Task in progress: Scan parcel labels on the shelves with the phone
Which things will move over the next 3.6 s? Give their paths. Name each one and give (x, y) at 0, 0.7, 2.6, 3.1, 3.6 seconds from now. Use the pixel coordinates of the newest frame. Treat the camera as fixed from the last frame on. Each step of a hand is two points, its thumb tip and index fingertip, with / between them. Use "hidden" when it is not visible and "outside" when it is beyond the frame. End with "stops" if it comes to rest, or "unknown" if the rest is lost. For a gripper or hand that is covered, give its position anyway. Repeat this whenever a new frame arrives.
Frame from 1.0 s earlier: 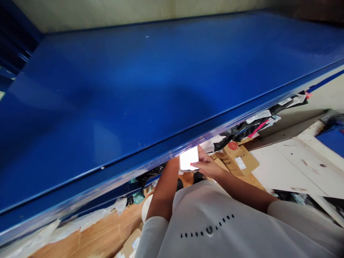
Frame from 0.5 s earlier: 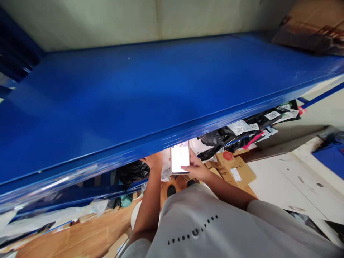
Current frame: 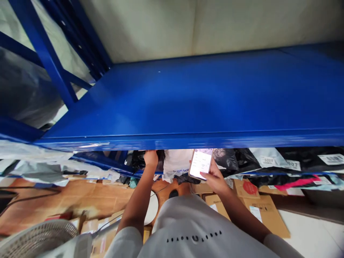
smartphone with lit screen: (200, 164) (210, 166) hidden hidden (151, 164)
left hand: (153, 152)/(155, 151) (157, 156)/(157, 158) (134, 160)/(136, 157) stops
right hand: (201, 173)/(205, 153) (211, 176)/(213, 157) unknown

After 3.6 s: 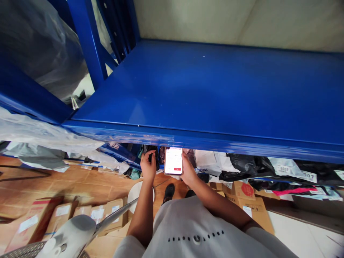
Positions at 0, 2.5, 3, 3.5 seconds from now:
smartphone with lit screen: (174, 161) hidden (162, 162) (175, 163)

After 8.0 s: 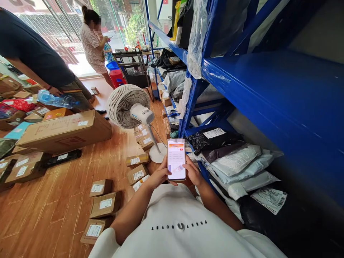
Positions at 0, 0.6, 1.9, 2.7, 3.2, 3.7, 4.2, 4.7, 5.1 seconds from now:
left hand: (170, 175)/(168, 150) (173, 174)/(168, 150) (173, 179)/(171, 152) (176, 179)/(174, 152) (171, 176)/(169, 150) (171, 175)/(171, 151) (172, 178)/(171, 151) (169, 176)/(169, 150) (169, 175)/(169, 150)
right hand: (183, 165)/(177, 153) (177, 166)/(178, 154) (182, 153)/(179, 151) (182, 152)/(180, 151) (179, 170)/(177, 154) (176, 165)/(176, 154) (181, 153)/(176, 152) unknown

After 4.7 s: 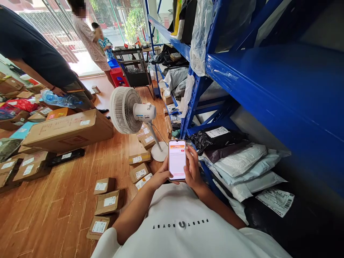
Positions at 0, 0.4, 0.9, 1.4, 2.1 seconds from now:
left hand: (172, 178)/(171, 151) (172, 177)/(172, 151) (173, 177)/(172, 150) (175, 176)/(172, 150) (179, 175)/(174, 151)

